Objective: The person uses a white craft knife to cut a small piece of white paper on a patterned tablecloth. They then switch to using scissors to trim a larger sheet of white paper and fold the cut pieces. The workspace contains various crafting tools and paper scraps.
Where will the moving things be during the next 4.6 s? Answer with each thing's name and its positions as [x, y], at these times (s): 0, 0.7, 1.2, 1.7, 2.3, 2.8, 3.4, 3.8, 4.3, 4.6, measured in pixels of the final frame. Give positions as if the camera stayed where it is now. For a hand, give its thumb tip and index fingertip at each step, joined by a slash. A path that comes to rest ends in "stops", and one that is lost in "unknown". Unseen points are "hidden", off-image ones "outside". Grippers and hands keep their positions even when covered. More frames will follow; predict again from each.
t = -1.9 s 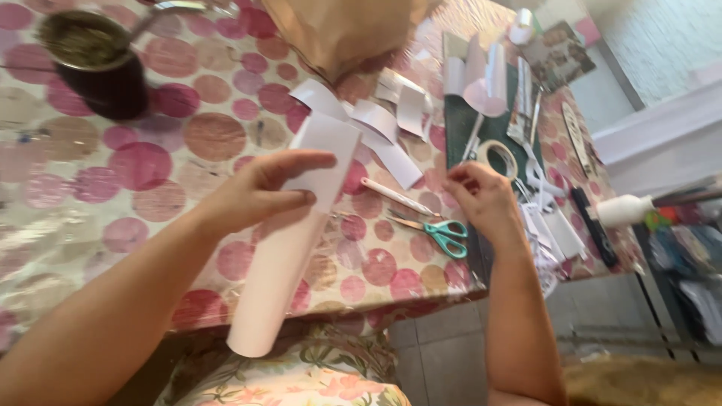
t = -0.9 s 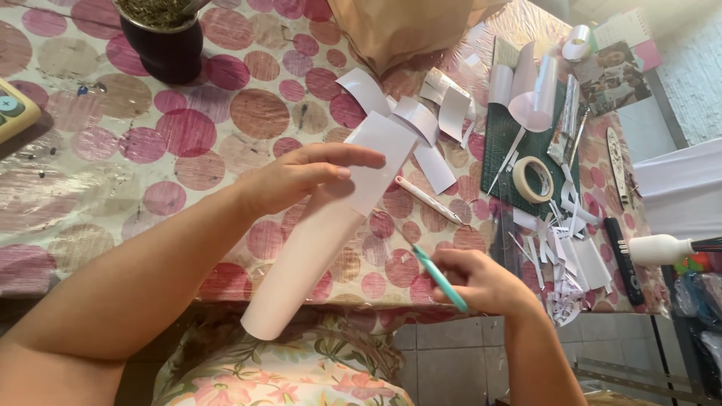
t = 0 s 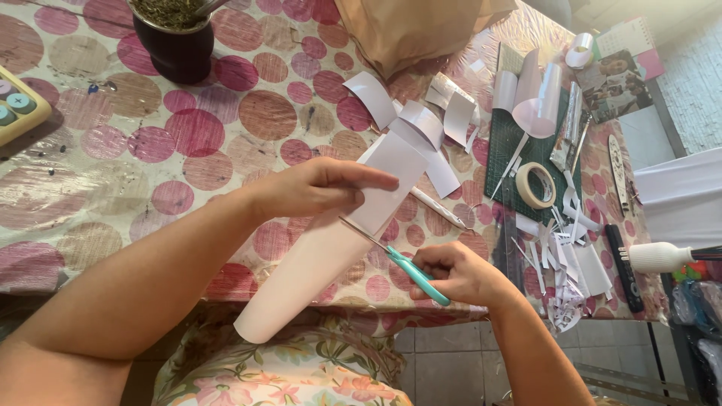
teal-handled scissors: [394, 254] [396, 254] [397, 253] [398, 250] [388, 248] [386, 240] [382, 223] [380, 216] [411, 212] [456, 227]
large curled white sheet: [316, 257] [315, 258] [316, 256] [318, 256] [316, 259] [305, 261] [297, 260] stops
white rectangular paper card: [386, 184] [386, 184] [387, 185] [388, 182] [390, 190] [384, 177] [374, 160] [364, 135] [360, 118] [368, 132]
small curled white backing sheet: hidden hidden hidden hidden hidden hidden hidden [333, 123] [324, 104] [327, 108]
left hand: [360, 198]/[394, 181] [361, 196]/[395, 180] [360, 196]/[395, 180] [364, 197]/[397, 176] [367, 205]/[399, 186] [358, 194]/[390, 175] [356, 185]/[380, 155] [351, 168]/[367, 134] [343, 157]/[359, 117] [334, 160]/[350, 117]
right hand: [405, 296]/[415, 282] [405, 294]/[418, 282] [410, 289]/[421, 282] [410, 279]/[423, 276] [401, 275]/[414, 275] [401, 263]/[409, 265] [395, 255]/[402, 258] [388, 250]/[400, 251] [421, 254]/[429, 238] [335, 250]/[351, 182]

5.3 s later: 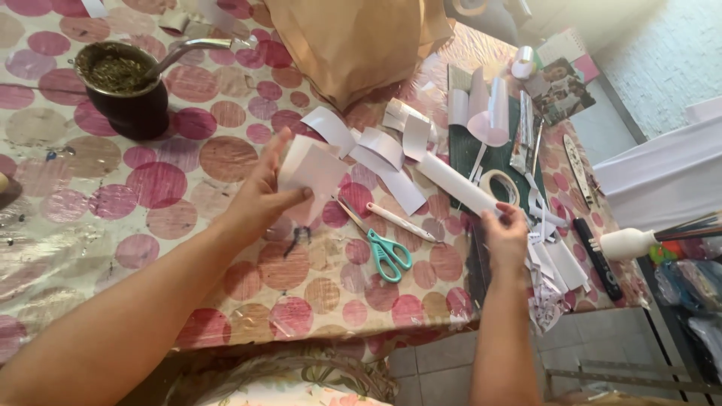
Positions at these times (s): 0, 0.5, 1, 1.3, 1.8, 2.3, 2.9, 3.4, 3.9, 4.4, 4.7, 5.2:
white rectangular paper card: [315, 175] [333, 207] [311, 275] [311, 275] [311, 275] [311, 275] [311, 275] [311, 275] [319, 276] [310, 283] stops
small curled white backing sheet: [296, 161] [318, 232] [299, 209] [306, 215] [307, 219] [306, 219] [308, 248] [241, 180] [232, 187] stops
clear adhesive film piece: hidden hidden hidden hidden hidden hidden hidden [392, 231] [430, 254] [359, 275] [319, 275] [311, 272]
left hand: [309, 194]/[289, 131] [329, 227]/[331, 197] [304, 197]/[321, 175] [325, 211]/[332, 191] [327, 201]/[333, 182] [326, 202]/[332, 184] [311, 211]/[324, 193] [222, 141]/[220, 133] [282, 304]/[306, 307] [317, 310]/[299, 260] [292, 303]/[291, 290] [289, 297]/[281, 279]
right hand: [481, 214]/[496, 207] [347, 212]/[356, 193] [344, 215]/[339, 198] [335, 188]/[341, 175] [338, 195]/[334, 178] [337, 197]/[334, 184] [333, 221]/[318, 230] [425, 249]/[428, 247] [454, 281]/[460, 281] [389, 281]/[391, 271] [346, 265]/[349, 255] [337, 257]/[337, 247]

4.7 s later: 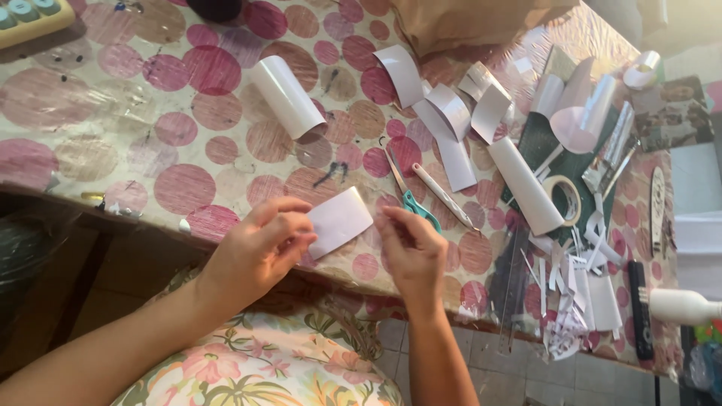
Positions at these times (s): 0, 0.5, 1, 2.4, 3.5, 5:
white rectangular paper card: [336, 222] [336, 222] [336, 222] [330, 227] [345, 259] [323, 219]
clear adhesive film piece: [347, 221] [340, 216] [337, 219] [331, 224] hidden hidden
left hand: [312, 239]/[315, 226] [311, 232]/[308, 211] [309, 235]/[307, 212] [309, 244]/[307, 215] [302, 285]/[327, 275] [319, 267]/[330, 256]
right hand: [377, 221]/[384, 212] [371, 210]/[374, 199] [374, 211]/[381, 196] [357, 214]/[357, 207] [493, 251]/[498, 245] [373, 236]/[360, 212]

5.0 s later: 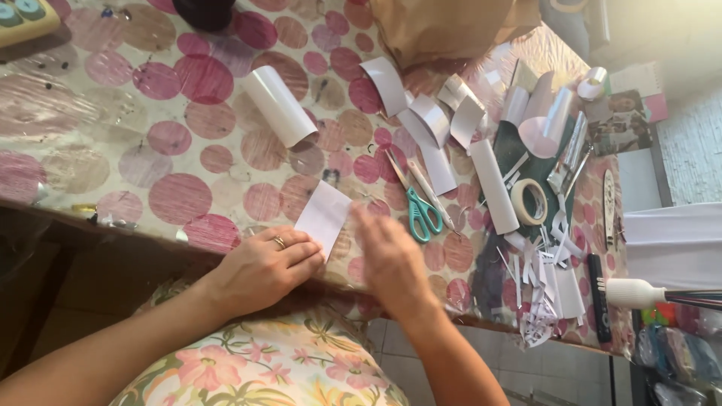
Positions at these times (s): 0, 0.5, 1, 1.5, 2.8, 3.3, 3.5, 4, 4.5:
clear plastic ruler: hidden [332, 190] [334, 199] [314, 234] [313, 225] [307, 232] [313, 227] [333, 180] [431, 212]
left hand: [314, 269]/[325, 257] [311, 264]/[321, 258] [309, 273]/[323, 263] [311, 270]/[321, 261] [296, 258]/[296, 253] [277, 253]/[278, 242] [275, 248]/[275, 241] [274, 248]/[275, 244] [281, 252]/[278, 249]
right hand: [364, 237]/[352, 214] [349, 215]/[347, 209] [350, 217]/[349, 215] [335, 249]/[333, 248] [326, 241]/[318, 217] [320, 249]/[313, 224] [328, 244]/[319, 221] [350, 197]/[343, 172] [413, 248]/[412, 225]

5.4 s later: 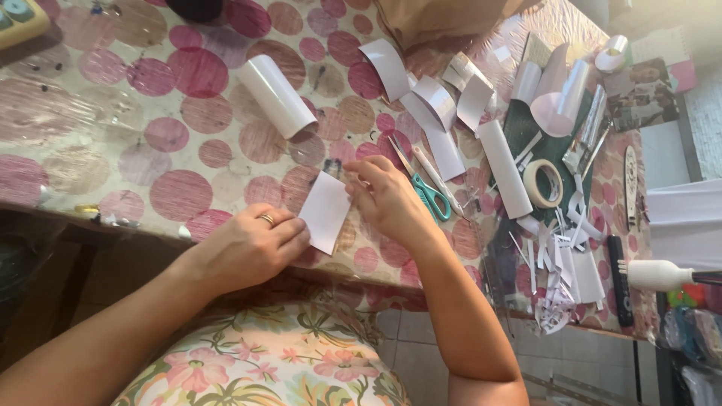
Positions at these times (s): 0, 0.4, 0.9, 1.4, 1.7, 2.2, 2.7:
white rectangular paper card: [324, 212] [333, 197] [389, 208] [405, 212] [392, 218] [385, 222] [386, 222]
left hand: [303, 245]/[306, 237] [313, 215]/[315, 206] [378, 181]/[386, 157] [420, 181]/[427, 188] [411, 189]/[418, 196] [407, 196]/[418, 203] [407, 197]/[415, 204]
right hand: [349, 189]/[345, 167] [343, 221]/[336, 205] [430, 207]/[445, 183] [439, 200]/[446, 182] [424, 198]/[425, 191] [426, 204]/[422, 199] [424, 204]/[419, 199]

